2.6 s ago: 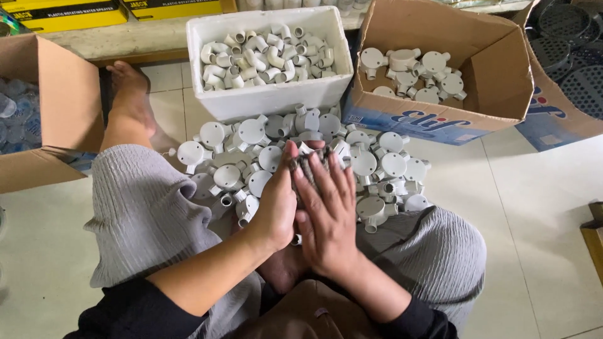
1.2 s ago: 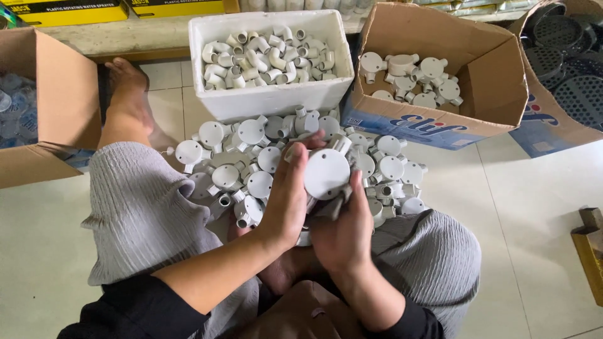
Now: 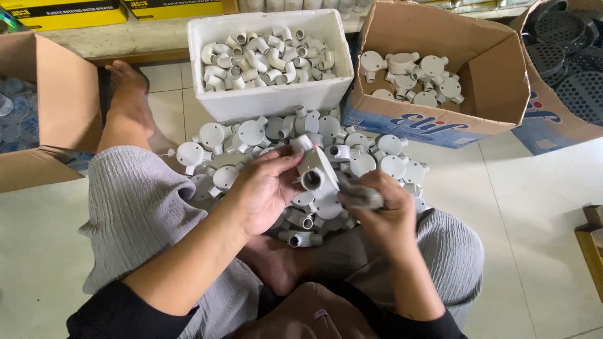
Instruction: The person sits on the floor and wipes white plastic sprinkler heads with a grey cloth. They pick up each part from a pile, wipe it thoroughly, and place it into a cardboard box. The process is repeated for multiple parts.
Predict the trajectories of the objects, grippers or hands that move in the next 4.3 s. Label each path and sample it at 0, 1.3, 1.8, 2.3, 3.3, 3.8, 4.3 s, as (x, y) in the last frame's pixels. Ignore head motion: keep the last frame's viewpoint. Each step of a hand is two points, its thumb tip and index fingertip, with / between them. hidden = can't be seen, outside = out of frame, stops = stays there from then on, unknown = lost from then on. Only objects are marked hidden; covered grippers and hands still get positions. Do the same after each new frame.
grey cloth: (362, 197) (373, 175) (332, 168) (347, 181) (353, 226) (333, 188) (327, 163)
white round plastic fitting: (318, 172) (314, 177) (314, 183) (324, 203) (336, 184) (310, 141) (296, 157)
left hand: (299, 152)/(306, 147) (282, 130)/(297, 140) (311, 150)/(309, 134) (337, 159)/(322, 169) (329, 191)/(344, 163) (301, 135)/(305, 139) (315, 147)/(328, 152)
right hand: (336, 199)/(348, 191) (384, 184)/(382, 159) (328, 202)/(329, 159) (339, 200)/(335, 173) (354, 167)/(335, 181) (338, 183)/(341, 179) (308, 194)/(320, 153)

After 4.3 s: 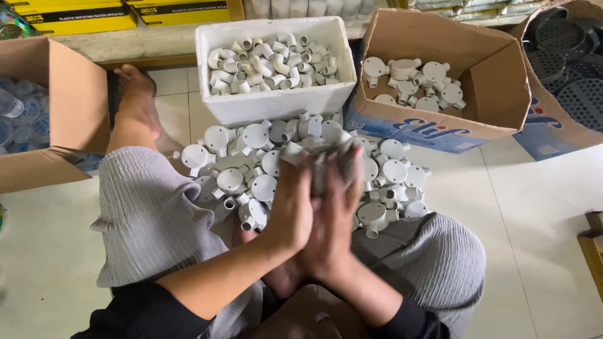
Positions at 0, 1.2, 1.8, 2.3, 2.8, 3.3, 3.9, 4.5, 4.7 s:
grey cloth: (332, 165) (386, 177) (345, 181) (344, 169) (366, 174) (361, 156) (351, 168) (325, 146) (319, 155)
white round plastic fitting: (303, 156) (352, 194) (318, 188) (329, 189) (333, 166) (450, 58) (451, 72) stops
white round plastic fitting: hidden hidden hidden hidden hidden hidden (320, 134) (309, 151) hidden
left hand: (321, 148)/(333, 153) (347, 213)/(349, 182) (334, 183)/(313, 174) (328, 196)/(324, 177) (326, 191)/(334, 148) (314, 142)/(300, 116) (319, 141)/(303, 139) (314, 136)/(332, 143) (302, 133)/(322, 145)
right hand: (313, 194)/(326, 155) (399, 152)/(391, 146) (330, 196)/(343, 178) (347, 176)/(338, 159) (348, 174)/(352, 159) (349, 155)/(348, 151) (318, 172)/(339, 161) (323, 168)/(324, 122) (302, 187)/(309, 141)

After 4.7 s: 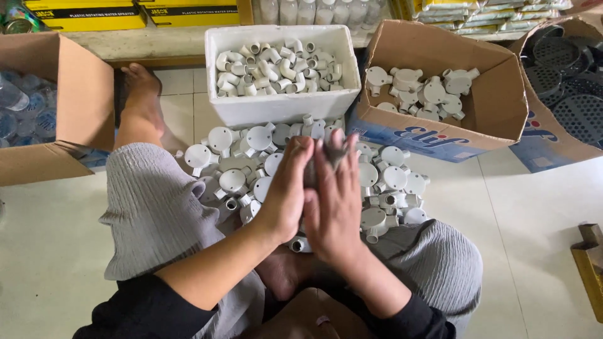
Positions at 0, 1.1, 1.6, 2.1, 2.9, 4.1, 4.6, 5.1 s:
grey cloth: (325, 158) (317, 160) (337, 168) (353, 225) (328, 166) (348, 184) (336, 192) (348, 189)
white round plastic fitting: hidden hidden (313, 173) (315, 179) hidden (319, 157) (319, 184) (333, 188)
left hand: (309, 137)/(327, 149) (298, 142)/(320, 141) (298, 147)/(324, 143) (275, 131)/(324, 139) (317, 151)/(334, 144) (283, 123)/(312, 127) (347, 182)/(329, 164) (334, 191)/(332, 177)
right hand: (308, 189)/(315, 145) (312, 192)/(317, 147) (338, 194)/(341, 144) (350, 177)/(329, 184) (328, 188)/(329, 145) (368, 166)/(361, 146) (356, 188)/(334, 144) (374, 172)/(345, 149)

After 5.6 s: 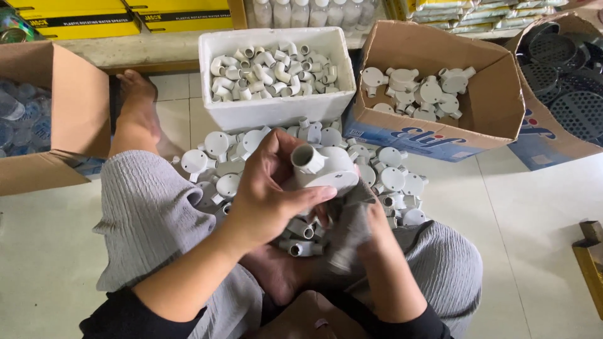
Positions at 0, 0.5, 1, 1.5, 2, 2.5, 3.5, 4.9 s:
grey cloth: (351, 226) (337, 194) (366, 206) (369, 186) (400, 162) (364, 162) (418, 154) (320, 197)
white round plastic fitting: (327, 169) (329, 150) (329, 146) (352, 163) (338, 159) (354, 190) (422, 104) hidden
left hand: (330, 197)/(306, 161) (318, 158)/(315, 156) (311, 148)/(335, 153) (344, 179)/(336, 150) (323, 173)/(326, 144) (332, 196)/(348, 171) (322, 153)/(311, 139) (319, 199)/(313, 205)
right hand: (361, 173)/(322, 198) (320, 190)/(356, 175) (394, 186)/(385, 179) (365, 167)/(347, 172) (384, 163)/(370, 160) (381, 168)/(357, 163) (446, 113)/(424, 121) (329, 200)/(321, 201)

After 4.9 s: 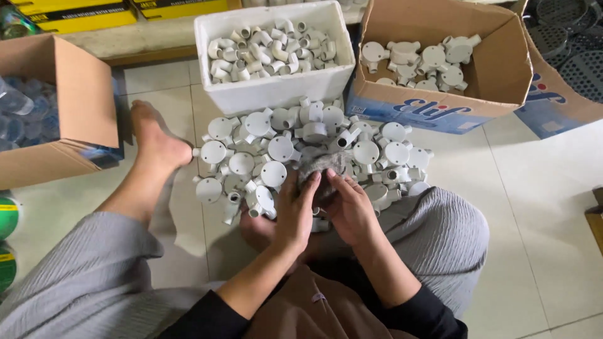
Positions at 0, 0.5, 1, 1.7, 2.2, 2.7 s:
grey cloth: (320, 169) (364, 185) (360, 172) (310, 170) (295, 178) (307, 166)
white round plastic fitting: hidden (283, 169) (286, 145) (301, 183) (287, 181) (295, 177)
left hand: (319, 169)/(314, 177) (295, 167)/(285, 160) (293, 156)/(274, 136) (299, 171)/(310, 175) (285, 150)/(312, 155) (286, 150)/(318, 159)
right hand: (330, 174)/(322, 175) (375, 170)/(365, 176) (387, 142)/(374, 154) (309, 181)/(309, 152) (299, 194)/(290, 165) (308, 171)/(310, 139)

